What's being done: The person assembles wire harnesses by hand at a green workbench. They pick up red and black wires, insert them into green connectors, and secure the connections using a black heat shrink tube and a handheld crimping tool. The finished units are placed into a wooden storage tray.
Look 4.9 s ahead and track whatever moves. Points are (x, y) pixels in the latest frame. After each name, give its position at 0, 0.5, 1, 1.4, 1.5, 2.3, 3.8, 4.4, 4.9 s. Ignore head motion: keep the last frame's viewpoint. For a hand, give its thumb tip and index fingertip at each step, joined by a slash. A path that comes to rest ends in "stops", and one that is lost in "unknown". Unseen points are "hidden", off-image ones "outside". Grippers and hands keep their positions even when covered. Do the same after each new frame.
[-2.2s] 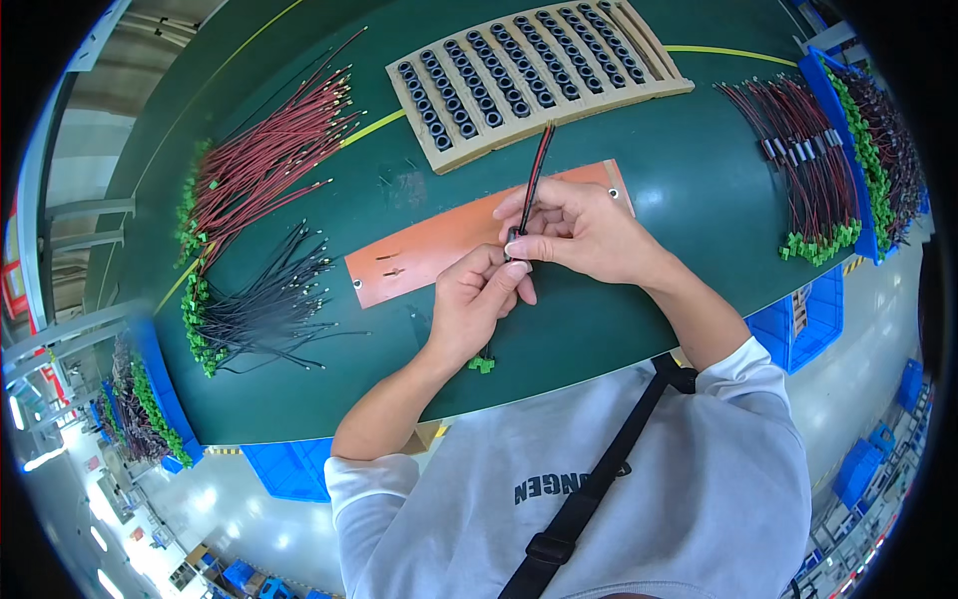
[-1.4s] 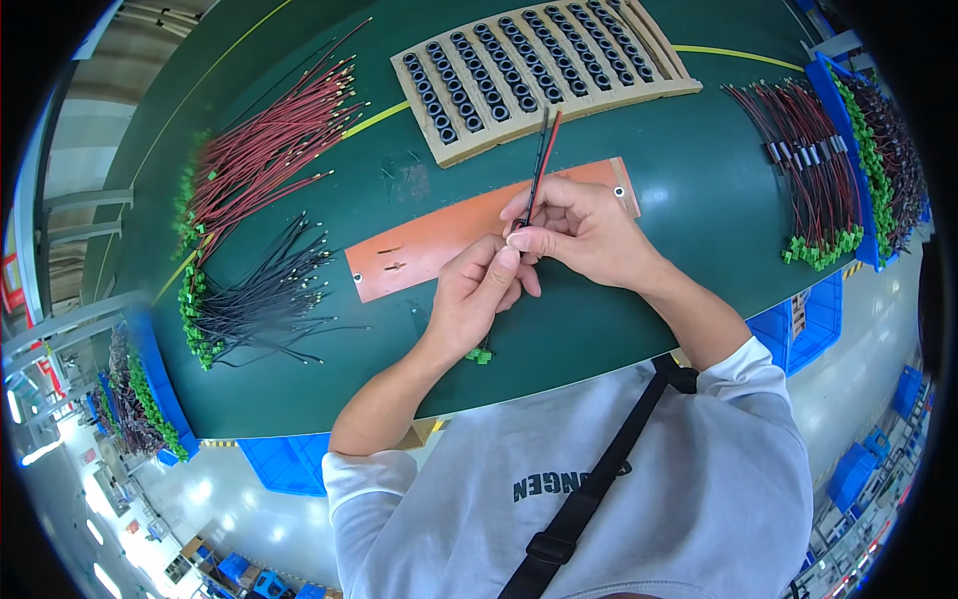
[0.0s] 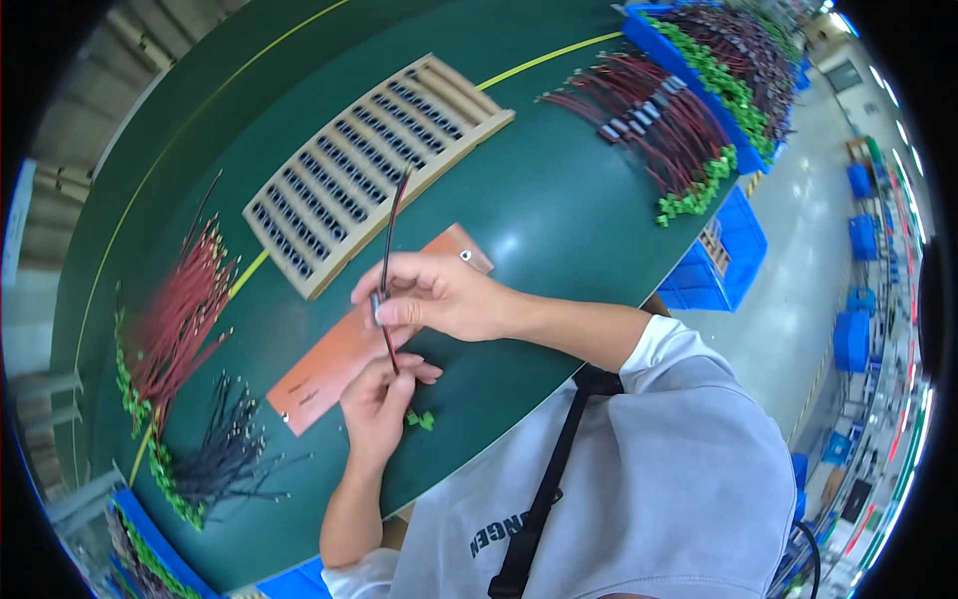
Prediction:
red and black wire harness with ferrite core: (379, 308) (679, 80) (674, 89) hidden hidden hidden hidden hidden hidden
red and black wire pair with green connectors: hidden hidden hidden hidden hidden hidden (72, 482) (339, 324) (347, 331)
black cylindrical ferrite core: hidden hidden hidden hidden hidden hidden hidden (441, 241) (428, 223)
left hand: (406, 371)/(412, 349) (427, 373)/(432, 374) (434, 373)/(437, 373) (447, 363)/(447, 360) (449, 362)/(447, 357) (194, 402)/(187, 387) (68, 484)/(64, 477) (343, 317)/(357, 318) (357, 323)/(366, 320)
right hand: (383, 311)/(362, 294) (688, 87)/(682, 70) (676, 96)/(673, 86) (430, 72)/(422, 54) (425, 68)/(412, 49) (439, 56)/(446, 48) (445, 52)/(449, 49) (398, 249)/(373, 212) (434, 213)/(408, 176)

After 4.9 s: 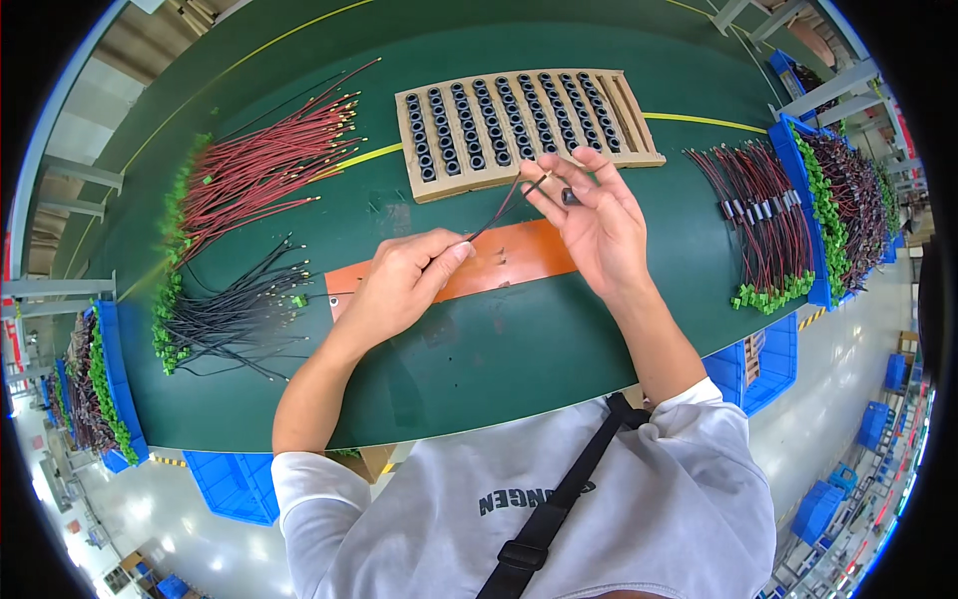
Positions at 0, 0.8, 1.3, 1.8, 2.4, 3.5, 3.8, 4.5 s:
red and black wire pair with green connectors: (449, 250) (467, 276) (466, 274) (468, 281) (481, 278) (462, 269) (447, 267) (456, 259)
black cylindrical ferrite core: (570, 196) (578, 207) (584, 194) (570, 207) (504, 267) (438, 274) (430, 269) (431, 268)
left hand: (463, 248)/(466, 251) (477, 273)/(479, 285) (475, 270)/(480, 284) (480, 279)/(481, 294) (493, 283)/(496, 286) (354, 299)/(364, 282) (336, 292)/(357, 283) (356, 296)/(353, 271)
right hand: (579, 191)/(574, 150) (592, 186)/(579, 159) (600, 171)/(588, 150) (587, 182)/(573, 160) (516, 241)/(467, 247) (426, 275)/(404, 277) (423, 269)/(403, 270) (419, 270)/(401, 265)

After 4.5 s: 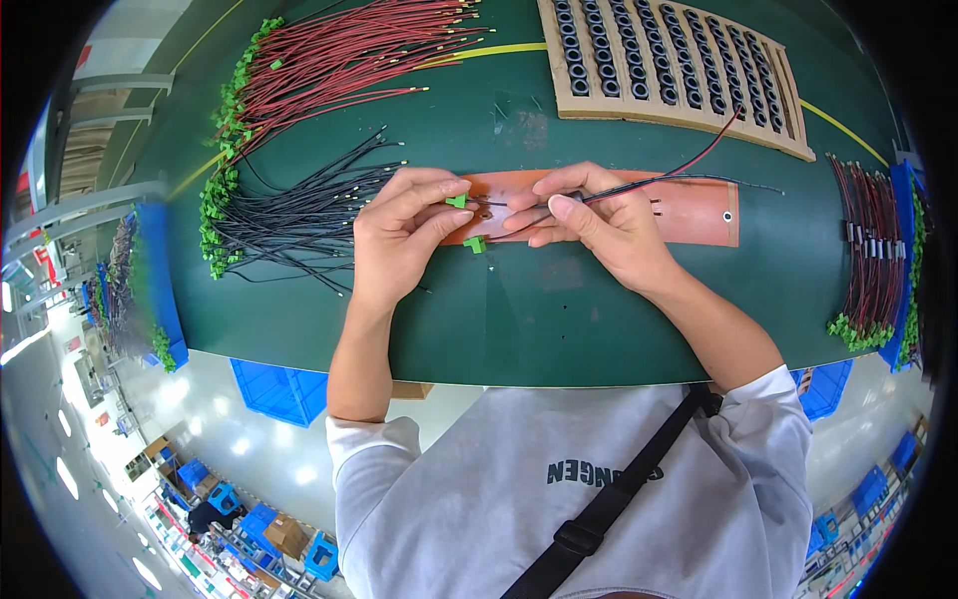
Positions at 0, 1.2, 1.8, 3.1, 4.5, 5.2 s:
red and black wire pair with green connectors: (599, 196) (599, 189) (602, 188) (532, 211) (536, 207) (538, 205)
black cylindrical ferrite core: (570, 201) (569, 195) (572, 193) (551, 224) hidden (550, 195)
left hand: (463, 213)/(465, 184) (466, 206)/(457, 158) (468, 229)/(464, 211) (425, 179)/(437, 146) (512, 208)/(499, 202) (520, 222)/(508, 229)
right hand: (557, 200)/(532, 189) (550, 189)/(532, 186) (554, 185)/(537, 183) (529, 221)/(532, 223) unknown

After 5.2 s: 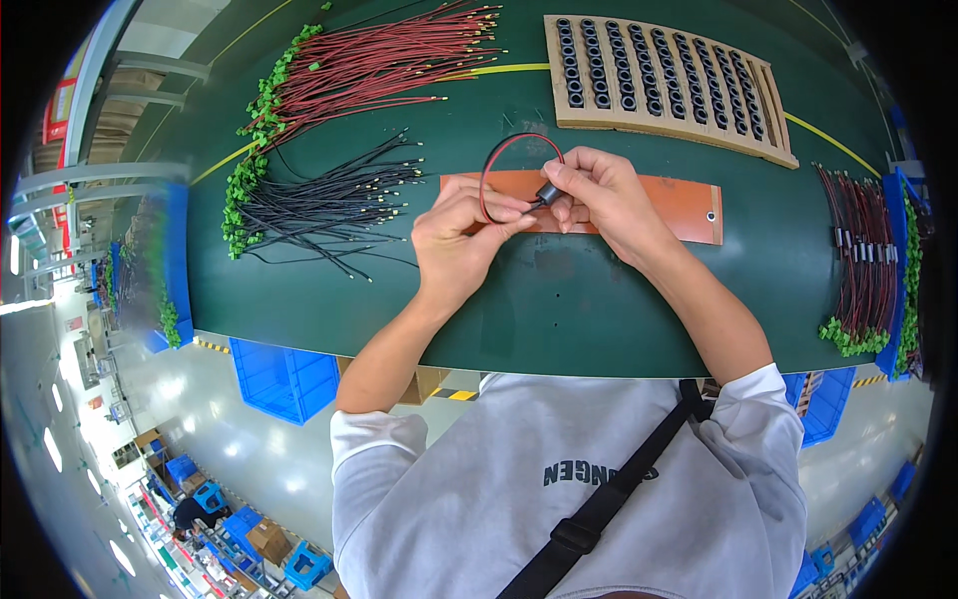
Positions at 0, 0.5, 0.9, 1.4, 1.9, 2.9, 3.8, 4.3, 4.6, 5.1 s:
red and black wire pair with green connectors: (536, 201) (534, 207) (539, 203) (582, 192) (597, 200) (594, 203) (585, 208) (616, 204) (615, 204) (634, 205)
black cylindrical ferrite core: (548, 193) (545, 198) (545, 198) (567, 193) (570, 199) (570, 199) (576, 206) (618, 203) stops
left hand: (520, 215)/(508, 219) (523, 218)/(516, 216) (549, 218)/(539, 176) (580, 211)/(585, 175) (607, 201)/(607, 204) (606, 205)/(608, 207) (564, 215)/(565, 204) (607, 211)/(613, 178) (610, 213)/(616, 179) (670, 208)/(668, 208)
right hand: (549, 166)/(550, 184) (544, 168)/(545, 180) (553, 183)/(552, 187) (686, 175)/(675, 173) (648, 189)/(647, 197) (650, 185)/(648, 198) (657, 204)/(671, 212) (676, 205)/(688, 217) (691, 200)/(702, 216) (693, 204)/(702, 220)

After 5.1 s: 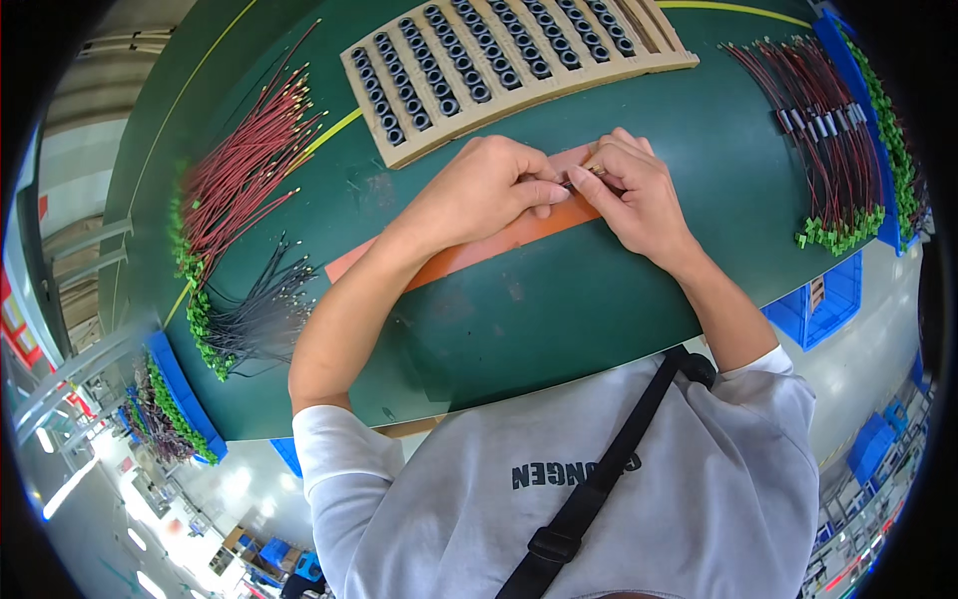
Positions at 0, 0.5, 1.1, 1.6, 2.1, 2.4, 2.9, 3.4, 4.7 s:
red and black wire pair with green connectors: (509, 207) (494, 219) (487, 218) (481, 221) (489, 243) (451, 222) (832, 66) (852, 114) hidden
black cylindrical ferrite core: (488, 219) (488, 221) (487, 218) (477, 221) (488, 245) (448, 226) (726, 129) (852, 114) hidden
left hand: (551, 191)/(553, 188) (563, 183)/(556, 194) (497, 220)/(499, 187) (469, 231)/(483, 210) (487, 255)/(495, 229) (450, 237)/(448, 201) (466, 296)/(477, 304) (524, 303)/(538, 292) (249, 103)/(257, 89)
right hand: (575, 173)/(595, 184) (567, 162)/(588, 174) (565, 158)/(590, 167) (553, 162)/(592, 176) (556, 153)/(591, 173) (522, 192)/(518, 168) (844, 85)/(802, 44) (855, 117)/(860, 105) (648, 29)/(649, 22)

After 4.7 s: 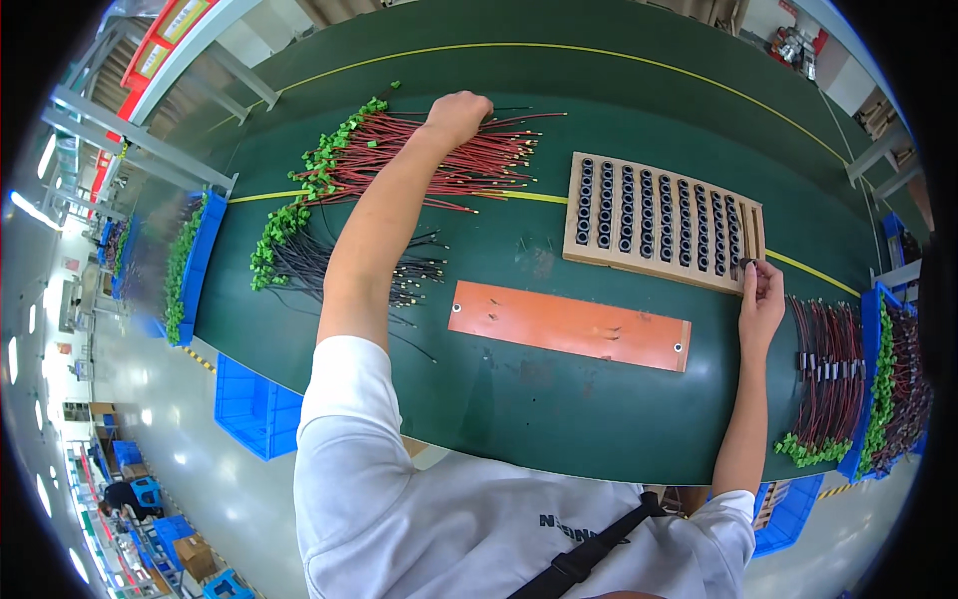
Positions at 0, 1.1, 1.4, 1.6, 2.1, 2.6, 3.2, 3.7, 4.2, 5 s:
red and black wire pair with green connectors: hidden (327, 302) (226, 210) (255, 173) (601, 322) (587, 330) (572, 321) (573, 324) (573, 327) (594, 317)
black cylindrical ferrite core: (745, 264) (757, 262) (766, 269) (771, 285) hidden hidden (676, 300) (676, 299) (674, 303) (683, 307)
left hand: (469, 117)/(480, 112) (320, 312)/(325, 304) (228, 213)/(233, 194) (266, 152)/(281, 141) (581, 324)/(582, 333) (576, 327)/(586, 333) (575, 325)/(578, 323) (578, 327)/(580, 321) (578, 332)/(580, 326) (558, 328)/(562, 329)
right hand: (750, 266)/(753, 261) (762, 263)/(765, 254) (772, 267)/(772, 258) (776, 281)/(770, 271) (634, 313)/(609, 302) (640, 309)/(609, 310) (703, 288)/(676, 282) (702, 286)/(679, 287) (699, 288)/(677, 290) (698, 297)/(670, 291)

